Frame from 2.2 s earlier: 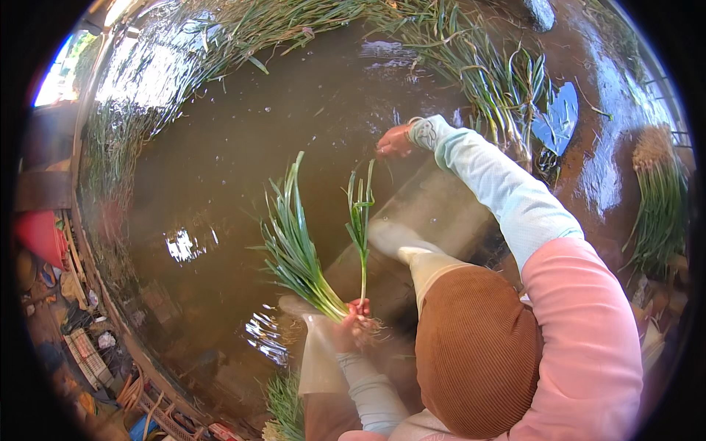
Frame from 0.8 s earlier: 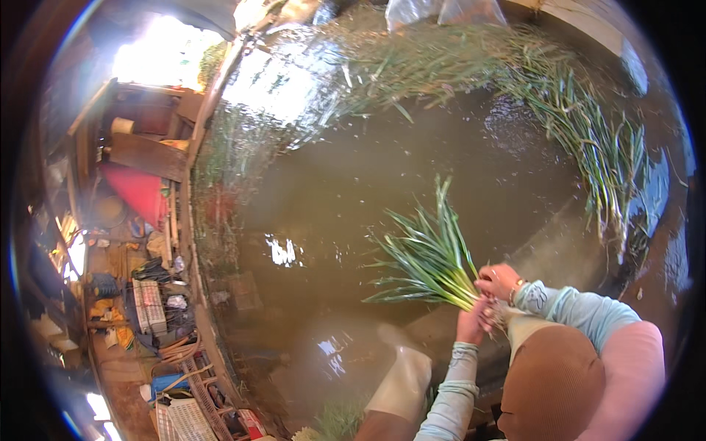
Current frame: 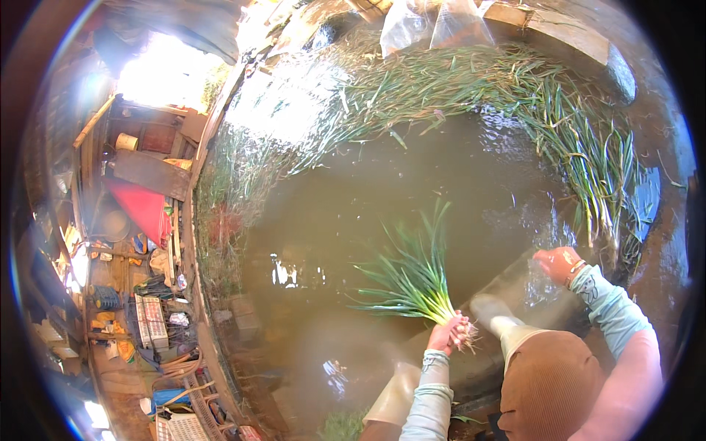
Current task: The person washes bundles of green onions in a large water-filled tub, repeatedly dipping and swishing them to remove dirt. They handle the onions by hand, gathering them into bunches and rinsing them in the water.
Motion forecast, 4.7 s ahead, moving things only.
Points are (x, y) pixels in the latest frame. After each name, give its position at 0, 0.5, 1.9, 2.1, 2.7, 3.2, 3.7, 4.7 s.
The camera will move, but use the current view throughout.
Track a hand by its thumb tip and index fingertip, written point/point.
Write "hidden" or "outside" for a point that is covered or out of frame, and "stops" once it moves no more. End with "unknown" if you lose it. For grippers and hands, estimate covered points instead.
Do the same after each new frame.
bunch of green onions: (428, 295) (422, 298) (459, 299) (459, 298) (460, 296) (458, 295) (457, 296) (457, 301)
single green onion: hidden (598, 206) (501, 264) (501, 266) (505, 263) (507, 251) (499, 260) (496, 272)
left hand: (457, 319)/(460, 313) (432, 310)/(438, 306) (484, 318)/(489, 316) (482, 318)/(486, 312) (481, 316)/(489, 315) (484, 310)/(489, 313) (483, 314)/(488, 311) (490, 314)/(494, 310)
right hand: (546, 266)/(543, 261) (601, 237)/(605, 238) (535, 234)/(530, 240) (500, 306)/(497, 315) (500, 319)/(496, 315) (510, 292)/(510, 296) (543, 243)/(537, 250) (495, 266)/(491, 259)

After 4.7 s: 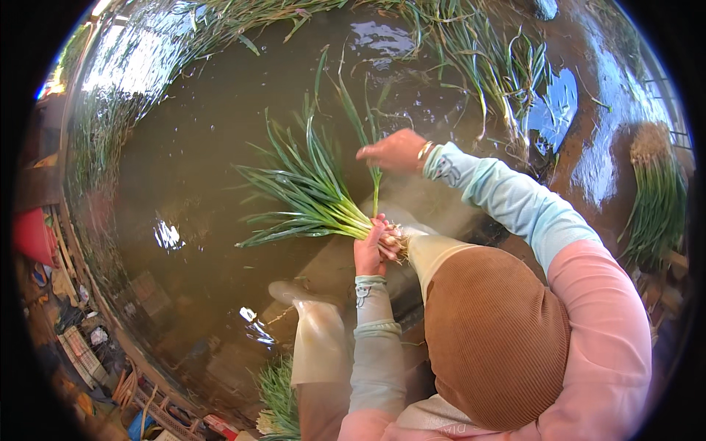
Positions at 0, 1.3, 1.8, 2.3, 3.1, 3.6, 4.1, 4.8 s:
bunch of green onions: (334, 213) (327, 258) (322, 264) (323, 253) (300, 229) (337, 202) (326, 225) (329, 235)
single green onion: (375, 171) (366, 216) (357, 226) (371, 199) hidden hidden hidden hidden
single green onion: hidden hidden hidden hidden (459, 77) (374, 154) (370, 177) (375, 194)
left hand: (378, 220)/(381, 216) (371, 278)/(372, 269) (357, 287)/(362, 279) (367, 267)/(376, 249) (343, 241)/(343, 224) (383, 224)/(385, 217) (370, 250)/(371, 243) (372, 265)/(373, 259)
right hand: (372, 164)/(366, 156) (411, 18)/outside (387, 81)/(389, 83) (395, 163)/(394, 161) (454, 94)/(463, 93) (387, 185)/(391, 183) (410, 83)/(411, 97) (358, 159)/(352, 158)

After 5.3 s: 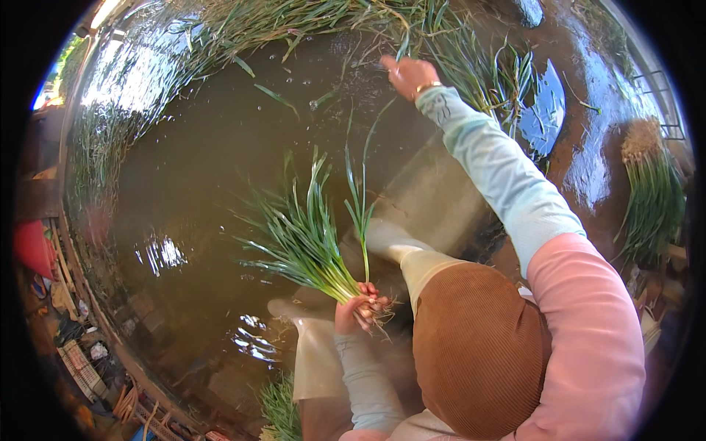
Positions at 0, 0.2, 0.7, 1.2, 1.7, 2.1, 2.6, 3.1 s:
bunch of green onions: (324, 270) (324, 273) (325, 264) (331, 253) (313, 258) (285, 258) (306, 249) (328, 239)
single green onion: (362, 229) (359, 234) (353, 218) (340, 221) (314, 217) hidden hidden hidden
single green onion: hidden hidden hidden hidden hidden (475, 93) (415, 139) (363, 186)
left hand: (365, 298)/(365, 291) (361, 299)/(363, 291) (361, 286)/(363, 277) (369, 273)/(372, 263) (337, 271)/(343, 259) (302, 277)/(306, 254) (342, 261)/(346, 241) (362, 257)/(366, 245)
right hand: (387, 77)/(380, 61) (379, 112)/(391, 121) (371, 222)/(377, 228) (365, 244)/(360, 247) (404, 223)/(402, 219) (484, 108)/(484, 107) (411, 143)/(417, 143) (367, 197)/(363, 199)

